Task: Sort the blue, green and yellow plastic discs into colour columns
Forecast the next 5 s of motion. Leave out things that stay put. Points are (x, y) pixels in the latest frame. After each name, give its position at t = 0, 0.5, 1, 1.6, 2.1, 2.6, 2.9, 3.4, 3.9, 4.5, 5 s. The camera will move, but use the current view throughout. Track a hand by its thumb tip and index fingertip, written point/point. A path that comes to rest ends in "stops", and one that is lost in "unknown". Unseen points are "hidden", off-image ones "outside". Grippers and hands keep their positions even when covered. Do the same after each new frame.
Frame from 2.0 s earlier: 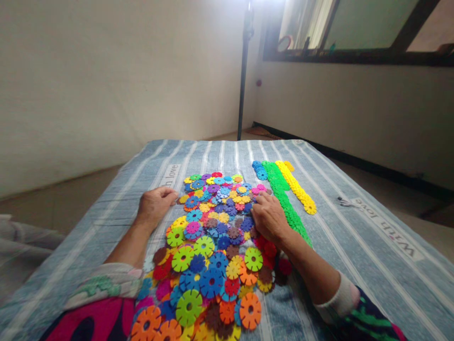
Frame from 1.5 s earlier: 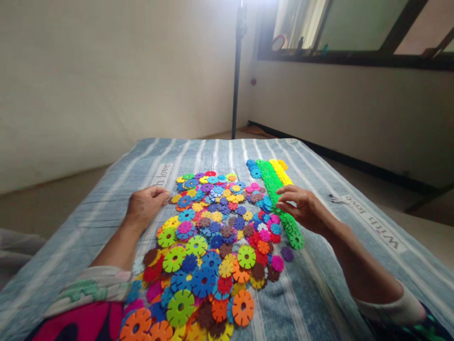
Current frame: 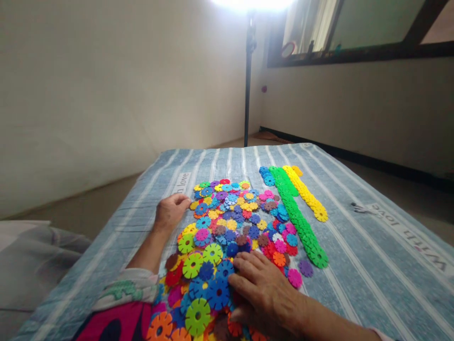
green plastic disc: hidden hidden hidden hidden (228, 203) (206, 204) (217, 213) (224, 214) (245, 227) (318, 237) (325, 255)
left hand: (190, 201)/(189, 202) (216, 210)/(214, 197) (230, 235)/(237, 237) (228, 219)/(228, 204) (226, 210)/(224, 204) (209, 206)/(215, 204) (222, 223)/(224, 216) (219, 222)/(219, 223) (231, 231)/(234, 239) (233, 228)/(231, 238) (226, 223)/(230, 229)
right hand: (227, 323)/(229, 286) (232, 316)/(229, 289) (232, 314)/(228, 290) (232, 313)/(229, 291) (230, 313)/(227, 286) (231, 311)/(228, 287) (231, 310)/(228, 287) (233, 308)/(227, 288) (259, 246)/(256, 234) (323, 236)/(323, 246) (334, 249)/(337, 258)

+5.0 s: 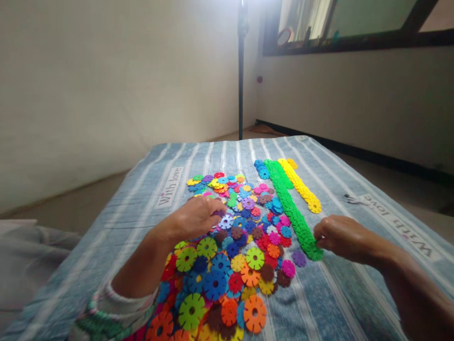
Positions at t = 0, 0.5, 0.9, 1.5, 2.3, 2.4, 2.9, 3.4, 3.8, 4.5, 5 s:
green plastic disc: (316, 246) (315, 256) (315, 256) (315, 256) (315, 256) (315, 256) (315, 256) (315, 256) (315, 256) (315, 256) hidden
left hand: (218, 218)/(222, 223) (212, 219)/(220, 217) (231, 256)/(229, 228) (216, 245)/(222, 246) (199, 246)/(203, 221) (197, 243)/(203, 221) (181, 225)/(188, 215) (179, 220)/(181, 217) (179, 218)/(177, 223) (200, 214)/(202, 217) (186, 207)/(190, 212)
right hand: (325, 240)/(328, 249) (261, 280)/(265, 293) (241, 312)/(233, 304) (240, 309)/(232, 303) (241, 313)/(231, 306) (242, 311)/(231, 306) (242, 312)/(231, 305) (241, 310)/(233, 305) (238, 309)/(232, 305) (237, 304)/(232, 300) (228, 208)/(231, 210)

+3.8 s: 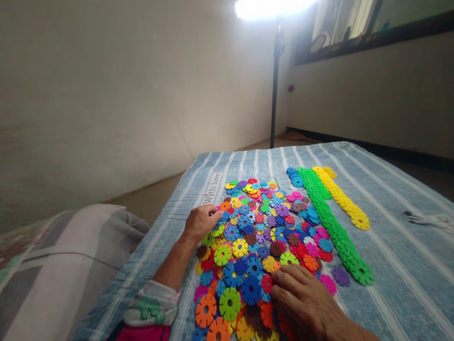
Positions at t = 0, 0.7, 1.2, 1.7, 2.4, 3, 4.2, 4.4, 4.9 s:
green plastic disc: (265, 207) (265, 207) (265, 207) (265, 203) (264, 202) (304, 186) (330, 191) (326, 194) hidden
left hand: (222, 212)/(220, 216) (238, 211)/(240, 214) (228, 203)/(230, 209) (224, 201)/(227, 204) (226, 202)/(229, 205) stops
right hand: (276, 300)/(269, 296) (275, 296)/(268, 292) (263, 209)/(266, 210) (268, 209)/(268, 211) (263, 204)/(271, 208) (299, 190)/(300, 192) (331, 193)/(329, 191) (334, 189)/(331, 189) (294, 189)/(292, 193)

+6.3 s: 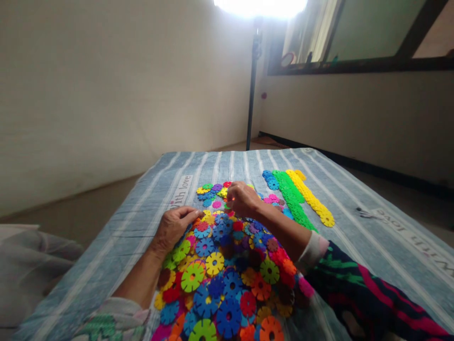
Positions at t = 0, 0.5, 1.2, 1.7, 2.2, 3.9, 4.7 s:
green plastic disc: (229, 200) (306, 192) (300, 198) hidden hidden hidden hidden
green plastic disc: hidden hidden hidden hidden (236, 200) hidden (304, 222)
right hand: (233, 201)/(231, 203) (307, 195)/(306, 196) (302, 194)/(298, 195) (229, 200)/(229, 197) (227, 231)/(231, 235) unknown

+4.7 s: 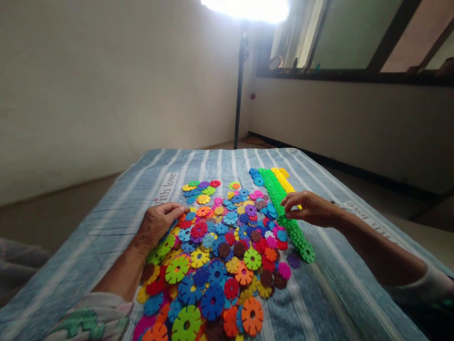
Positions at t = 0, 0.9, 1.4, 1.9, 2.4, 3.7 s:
green plastic disc: (283, 214) (298, 234) hidden hidden hidden hidden
green plastic disc: (194, 184) (194, 184) (194, 184) (192, 187) (199, 191) (309, 241)
right hand: (285, 217)/(287, 221) (298, 233)/(299, 238) (210, 202)/(212, 204) (191, 191)/(195, 190) (201, 196)/(202, 197) (315, 252)/(316, 257)

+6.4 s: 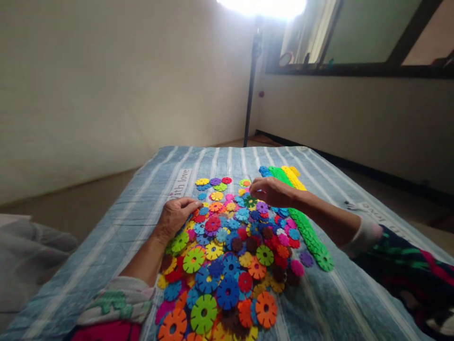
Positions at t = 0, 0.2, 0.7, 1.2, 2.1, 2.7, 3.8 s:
green plastic disc: (250, 196) (294, 224) (328, 250) hidden hidden hidden hidden
right hand: (253, 194)/(254, 201) (295, 218)/(299, 227) (333, 247)/(341, 259) (266, 301)/(256, 291) (245, 269)/(228, 252) (249, 279)/(240, 266) (201, 306)/(197, 288)

